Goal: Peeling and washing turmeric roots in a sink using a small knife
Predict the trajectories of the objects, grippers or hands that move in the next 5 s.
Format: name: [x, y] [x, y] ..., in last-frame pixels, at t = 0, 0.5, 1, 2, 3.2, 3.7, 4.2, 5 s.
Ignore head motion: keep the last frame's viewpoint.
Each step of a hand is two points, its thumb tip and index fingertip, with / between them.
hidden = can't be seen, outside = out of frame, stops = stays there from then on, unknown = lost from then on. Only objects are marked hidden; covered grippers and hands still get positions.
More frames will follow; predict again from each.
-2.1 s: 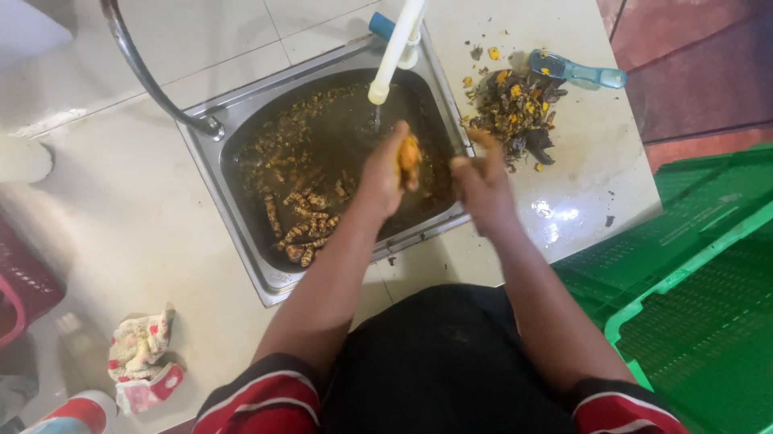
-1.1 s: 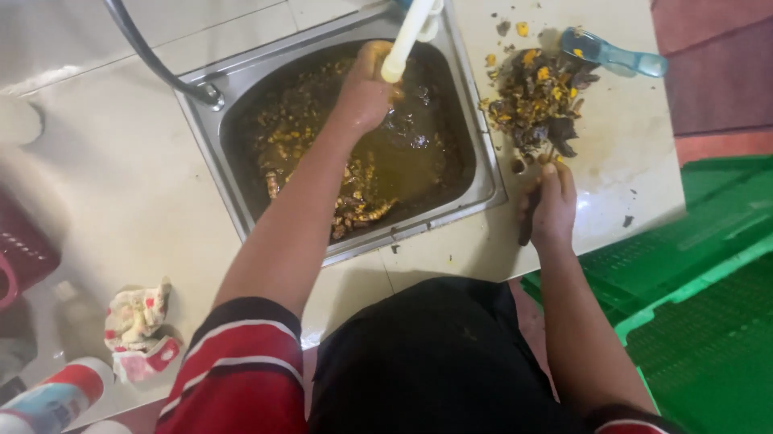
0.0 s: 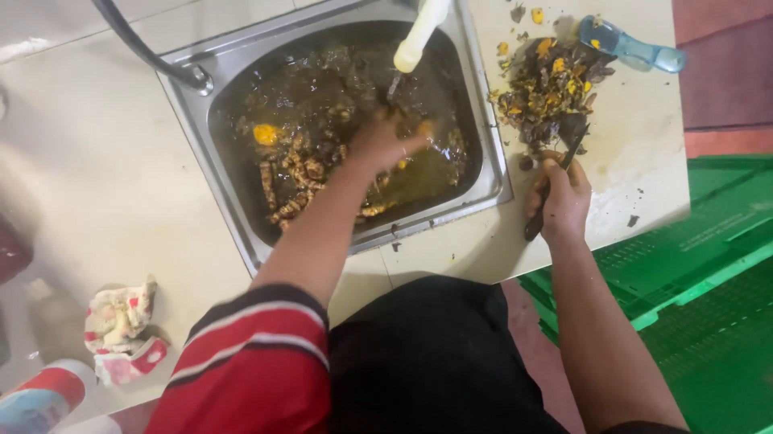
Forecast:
small black-handled knife: [556, 178] [558, 175] [559, 176] [526, 184] [405, 213] [411, 216] [417, 215] [424, 215]
knobby brown and yellow turmeric root: hidden hidden hidden [363, 179] [390, 185] [399, 189] [395, 199] [403, 198]
left hand: [436, 140]/[406, 120] [359, 218]/[356, 194] [339, 142]/[311, 111] [352, 166]/[369, 142] [377, 164]/[379, 152] [380, 165]/[403, 169] [372, 168]/[397, 178] [385, 163]/[406, 166]
right hand: [552, 163]/[544, 156] [554, 159]/[547, 156] [551, 157]/[558, 174] [527, 172]/[539, 151] [400, 223]/[402, 177] [409, 227]/[408, 178] [414, 226]/[409, 190] [416, 225]/[409, 184]

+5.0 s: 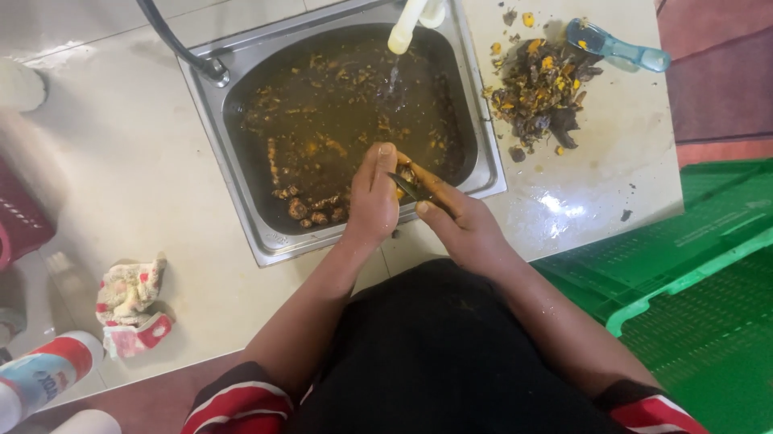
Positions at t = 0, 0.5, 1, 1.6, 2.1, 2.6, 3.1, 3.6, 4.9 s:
small black-handled knife: [422, 194] [449, 200] [436, 196] [419, 190] [420, 194] [493, 164] [453, 179] [412, 194] [428, 196]
knobby brown and yellow turmeric root: [403, 182] [406, 180] [395, 166] [406, 171] [403, 175] [393, 170] [398, 170] [400, 176] [406, 188]
left hand: [387, 147]/[407, 153] [388, 141]/[419, 145] [380, 138]/[407, 150] [404, 152]/[416, 155] [399, 152]/[409, 166] [362, 131]/[409, 153] [399, 143]/[404, 151] [402, 149]/[405, 155] [406, 154]/[418, 172]
right hand: [414, 203]/[409, 166] [445, 186]/[437, 163] [510, 152]/[540, 108] [415, 202]/[418, 158] [418, 204]/[415, 170] [492, 156]/[496, 113] [432, 197]/[437, 143] [410, 205]/[412, 161] [430, 202]/[421, 175]

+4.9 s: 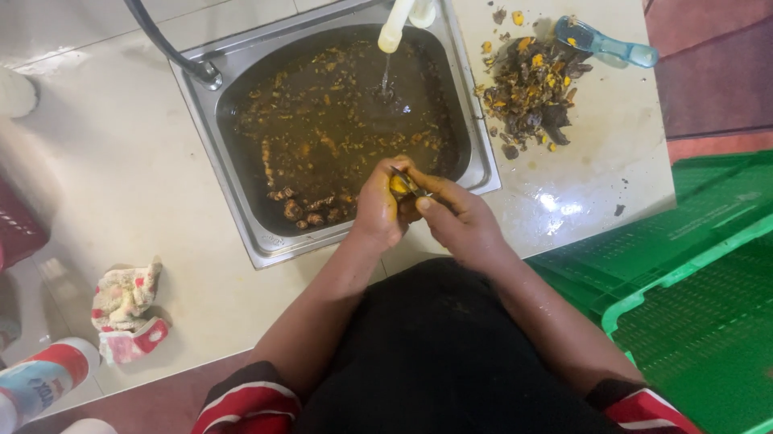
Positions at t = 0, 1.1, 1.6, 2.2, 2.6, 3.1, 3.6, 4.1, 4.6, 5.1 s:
small black-handled knife: [423, 194] [406, 197] [412, 199] [420, 197] [424, 191] [528, 182] [408, 189] [417, 189] [410, 195] [409, 201]
knobby brown and yellow turmeric root: [401, 187] [394, 171] [394, 179] [403, 180] [406, 186] [393, 170] [398, 167] [401, 170] [394, 173] [392, 179]
left hand: [401, 153]/[412, 171] [390, 145]/[408, 162] [401, 157]/[414, 181] [405, 156]/[420, 171] [403, 159]/[422, 177] [385, 149]/[405, 152] [392, 139]/[404, 147] [391, 149]/[405, 156] [388, 148]/[400, 157] [392, 157]/[401, 171]
right hand: [425, 200]/[415, 173] [406, 207]/[401, 159] [408, 210]/[407, 190] [415, 205]/[407, 166] [417, 195]/[409, 166] [519, 152]/[548, 124] [407, 201]/[409, 154] [416, 199]/[413, 161] [410, 205]/[405, 170] [406, 210]/[405, 193]

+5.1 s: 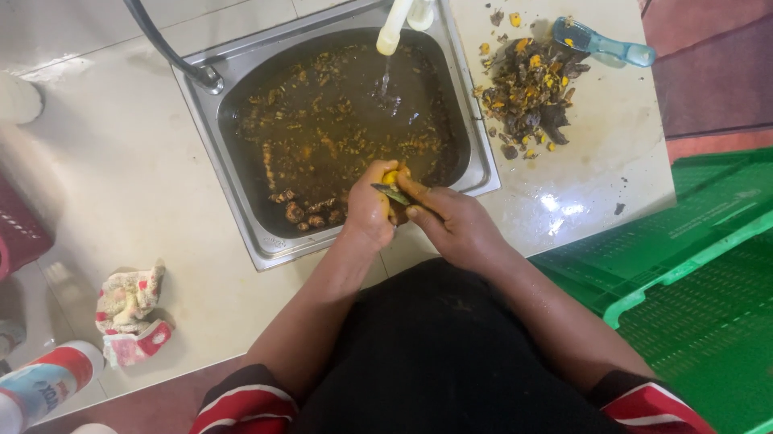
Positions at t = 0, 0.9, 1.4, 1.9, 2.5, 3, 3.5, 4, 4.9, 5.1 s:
small black-handled knife: [408, 203] [530, 174] [525, 175] [430, 143] [428, 155] [523, 173] [447, 144] [438, 142] [443, 153] [432, 151]
knobby brown and yellow turmeric root: [391, 181] [387, 90] [387, 74] [418, 122] [424, 145] [403, 106] [421, 119] [429, 135] [416, 119] [420, 128]
left hand: [392, 159]/[401, 173] [370, 65]/[393, 76] [382, 41]/[396, 43] [413, 88]/[432, 105] [414, 121]/[423, 127] [397, 83]/[412, 84] [416, 95]/[433, 108] [422, 125]/[445, 136] [413, 80]/[435, 114] [422, 99]/[438, 126]
right hand: [405, 211]/[404, 194] [531, 162]/[541, 137] [523, 168]/[534, 138] [435, 152]/[438, 105] [434, 162]/[431, 131] [537, 133]/[535, 116] [445, 163]/[449, 118] [441, 152]/[440, 124] [440, 172]/[441, 127] [435, 166]/[433, 119]

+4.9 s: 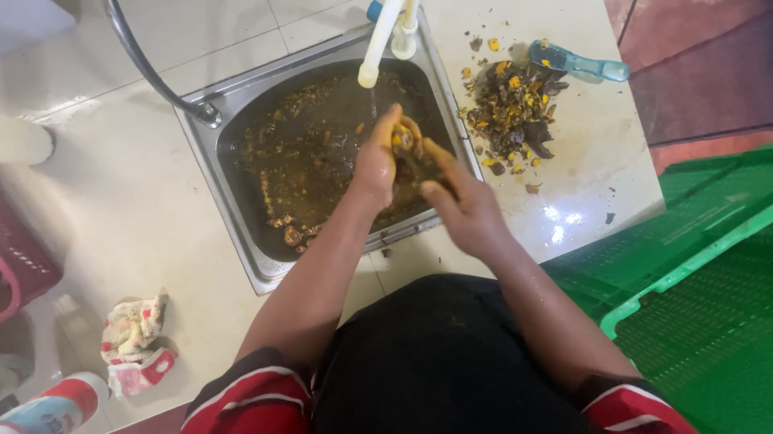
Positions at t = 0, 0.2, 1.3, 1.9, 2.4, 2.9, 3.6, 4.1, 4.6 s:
small black-handled knife: [429, 171] [417, 170] [473, 182] [442, 169] [410, 154] [467, 157] [482, 176] [429, 162] [416, 157]
knobby brown and yellow turmeric root: [403, 140] [408, 148] [398, 139] [401, 122] [404, 130] [404, 136] [384, 115] [398, 126] [404, 136]
left hand: [398, 104]/[421, 134] [408, 120]/[424, 145] [392, 109]/[407, 120] [382, 90]/[407, 104] [383, 111]/[409, 115] [383, 110]/[406, 115] [378, 99]/[387, 94] [385, 98]/[402, 114] [393, 120]/[410, 126]
right hand: [427, 189]/[425, 147] [421, 184]/[416, 140] [468, 161]/[476, 121] [433, 180]/[433, 135] [419, 166]/[414, 130] [465, 155]/[460, 114] [481, 173]/[483, 149] [430, 180]/[427, 139] [419, 169]/[416, 134]

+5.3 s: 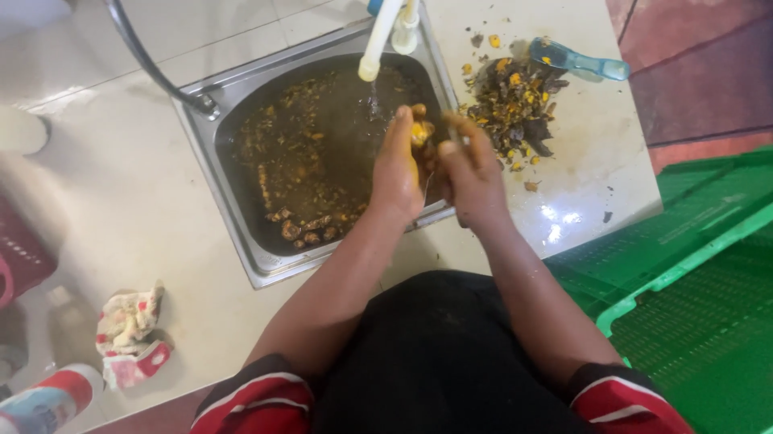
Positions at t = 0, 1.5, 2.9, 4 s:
small black-handled knife: [459, 157] [417, 172] [422, 152] [422, 155]
knobby brown and yellow turmeric root: [420, 134] [406, 152] [410, 120] [405, 146]
left hand: [408, 106]/[428, 109] [399, 133]/[417, 144] [395, 98]/[423, 109] [389, 119]/[410, 126]
right hand: [448, 145]/[447, 118] [419, 183]/[418, 156] [421, 163]/[430, 116] [428, 168]/[425, 137]

